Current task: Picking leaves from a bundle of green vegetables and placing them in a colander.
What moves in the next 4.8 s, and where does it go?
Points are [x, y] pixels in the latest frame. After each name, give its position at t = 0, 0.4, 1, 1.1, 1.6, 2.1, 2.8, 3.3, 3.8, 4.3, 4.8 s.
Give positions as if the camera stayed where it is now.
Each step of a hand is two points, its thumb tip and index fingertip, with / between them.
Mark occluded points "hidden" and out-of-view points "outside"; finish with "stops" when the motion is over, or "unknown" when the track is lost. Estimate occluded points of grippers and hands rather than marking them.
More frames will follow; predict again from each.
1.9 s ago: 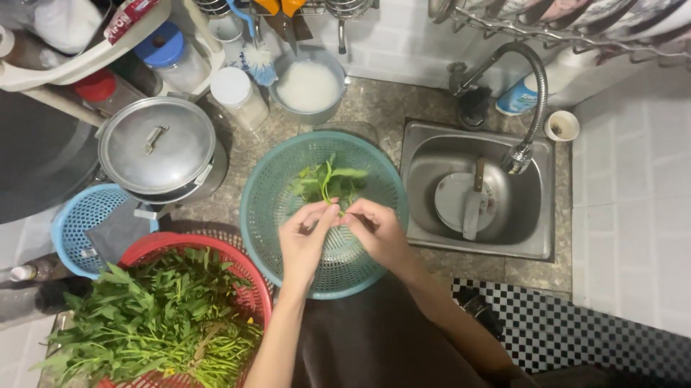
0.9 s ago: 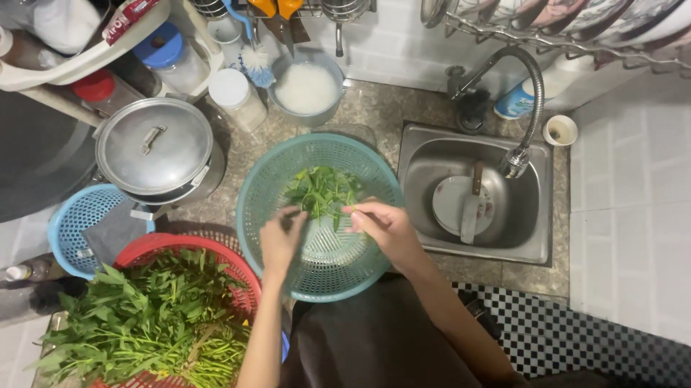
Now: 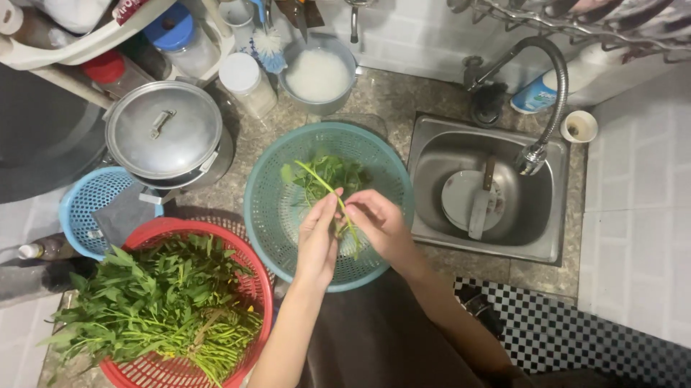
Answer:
leafy green vegetable stalk: [337, 202] [351, 193] [351, 192] [343, 195] [342, 201] [362, 217] [355, 209] [334, 213] [285, 231] [229, 279] outside
left hand: [330, 201]/[340, 192] [341, 217]/[329, 214] [344, 208]/[338, 194] [343, 203]/[338, 192] [337, 202]/[339, 199] [281, 181]/[282, 186] [356, 225]/[365, 216] [337, 230]/[331, 229] [275, 234]/[279, 226] [228, 285]/[230, 276] outside
right hand: [351, 210]/[348, 204] [358, 203]/[352, 199] [361, 204]/[353, 195] [356, 208]/[350, 202] [351, 210]/[345, 207] [361, 217]/[347, 210] [363, 185]/[354, 181] [341, 220]/[332, 218] [305, 245]/[299, 237] [254, 282]/[254, 276] [222, 350]/[227, 345]

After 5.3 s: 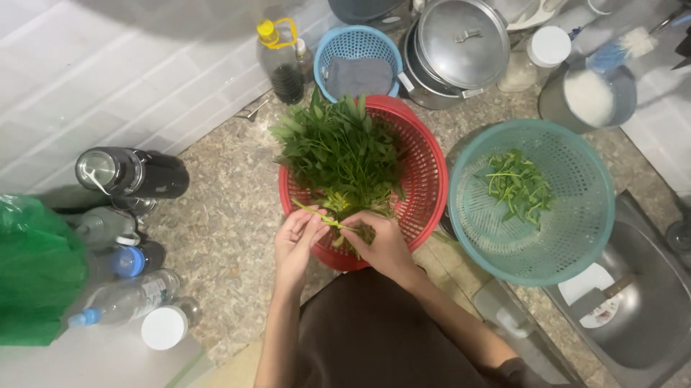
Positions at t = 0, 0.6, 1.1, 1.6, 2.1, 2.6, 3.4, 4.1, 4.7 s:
leafy green vegetable stalk: hidden hidden hidden hidden hidden hidden [357, 69] [520, 187] [674, 255]
left hand: [315, 219]/[316, 208] [298, 212]/[287, 194] [371, 218]/[361, 221] [364, 216]/[352, 214] [357, 210]/[345, 218] [347, 196]/[335, 199] [351, 205]/[334, 198] [496, 205]/[506, 208] [627, 273]/[632, 268]
right hand: [343, 232]/[345, 223] [364, 231]/[370, 200] [405, 218]/[407, 204] [392, 224]/[393, 220] [370, 177]/[368, 169] [348, 178]/[348, 166] [355, 70]/[357, 55] [552, 197]/[535, 185] [656, 269]/[643, 253]

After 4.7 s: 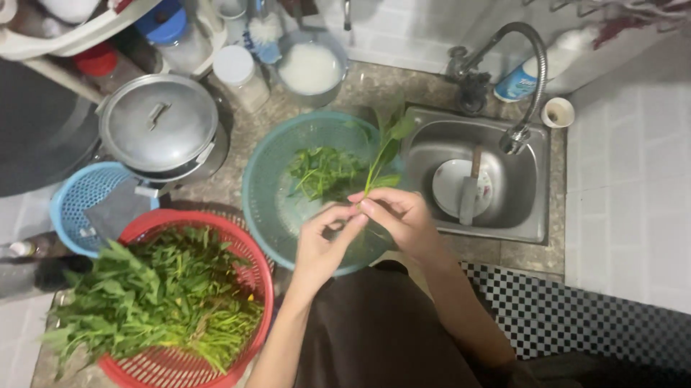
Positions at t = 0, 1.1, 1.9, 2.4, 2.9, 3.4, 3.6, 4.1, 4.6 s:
leafy green vegetable stalk: [369, 183] [341, 192] [371, 206] [351, 191] [346, 192] [344, 194] [338, 199] [356, 198] [348, 193]
left hand: [360, 221]/[362, 213] [333, 190]/[337, 187] [363, 217]/[365, 210] [348, 203]/[347, 190] [349, 204]/[345, 191] [347, 203]/[343, 194] [334, 203]/[341, 196] [351, 196]/[352, 188] [338, 193]/[338, 186]
right hand: [365, 206]/[353, 200] [363, 200]/[357, 200] [367, 172]/[362, 167] [366, 188]/[358, 189] [360, 204]/[357, 199] [352, 207]/[349, 202] [353, 207]/[345, 208] [366, 203]/[362, 198] [359, 200]/[359, 192]

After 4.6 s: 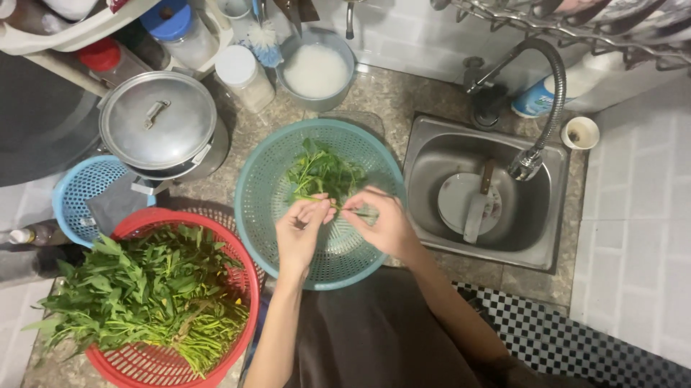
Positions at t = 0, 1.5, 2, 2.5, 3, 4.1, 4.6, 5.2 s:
leafy green vegetable stalk: [335, 207] [316, 235] [158, 373] hidden hidden hidden hidden hidden
leafy green vegetable stalk: hidden hidden hidden hidden hidden [256, 335] [306, 280] [287, 229]
left hand: [325, 206]/[326, 199] [314, 249]/[320, 239] [155, 377]/[152, 373] outside/[156, 387] [195, 341]/[188, 347] [187, 337]/[180, 348] [236, 329]/[258, 330] [277, 257]/[285, 238]
right hand: [345, 216]/[346, 208] [309, 228]/[304, 219] [248, 295]/[267, 309] [199, 330]/[195, 321] [211, 329]/[213, 324] [307, 353]/[311, 344] [354, 327]/[351, 312] [304, 292]/[307, 276]

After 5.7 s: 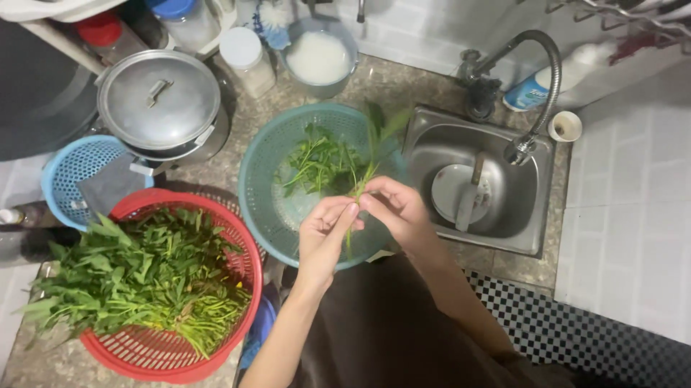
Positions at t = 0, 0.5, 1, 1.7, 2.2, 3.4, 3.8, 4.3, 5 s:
leafy green vegetable stalk: [365, 181] [364, 171] [340, 163] [357, 173] [342, 182] [379, 188] [360, 175] [361, 167] [350, 182]
left hand: [352, 210]/[355, 201] [357, 191]/[360, 181] [346, 181]/[349, 175] [358, 189]/[344, 174] [353, 192]/[353, 188] [376, 208]/[379, 199] [359, 194]/[358, 182] [353, 190]/[345, 174] [344, 186]/[346, 181]
right hand: [365, 203]/[360, 196] [366, 187]/[369, 174] [372, 197]/[375, 178] [368, 188]/[364, 179] [366, 197]/[363, 194] [376, 166]/[367, 158] [369, 179]/[360, 175] [369, 179]/[360, 171] [356, 193]/[351, 188]

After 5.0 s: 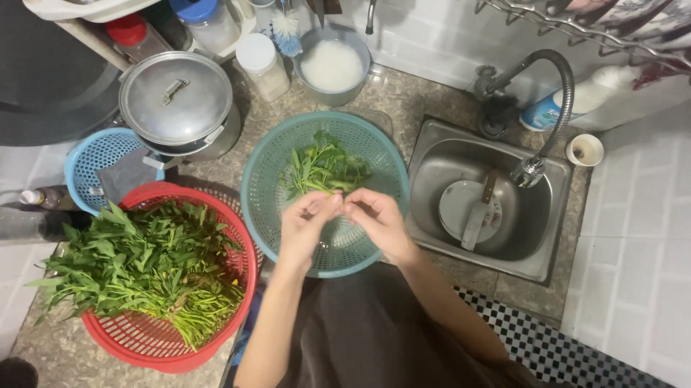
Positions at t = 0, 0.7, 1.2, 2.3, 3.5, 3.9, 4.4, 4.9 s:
leafy green vegetable stalk: [341, 197] [338, 211] [183, 310] hidden hidden hidden hidden hidden
leafy green vegetable stalk: hidden hidden hidden hidden hidden outside [71, 327] [42, 332]
left hand: [335, 201]/[338, 197] [314, 215]/[332, 216] [198, 306]/[194, 304] [165, 319]/[160, 328] [186, 323]/[161, 333] [193, 326]/[167, 330] [73, 330]/[76, 309] [75, 330]/[78, 309]
right hand: [347, 209]/[342, 204] [351, 199]/[341, 195] [242, 273]/[235, 268] [158, 305]/[160, 295] [131, 289]/[136, 276] outside [130, 317]/[129, 310] [164, 265]/[159, 241]

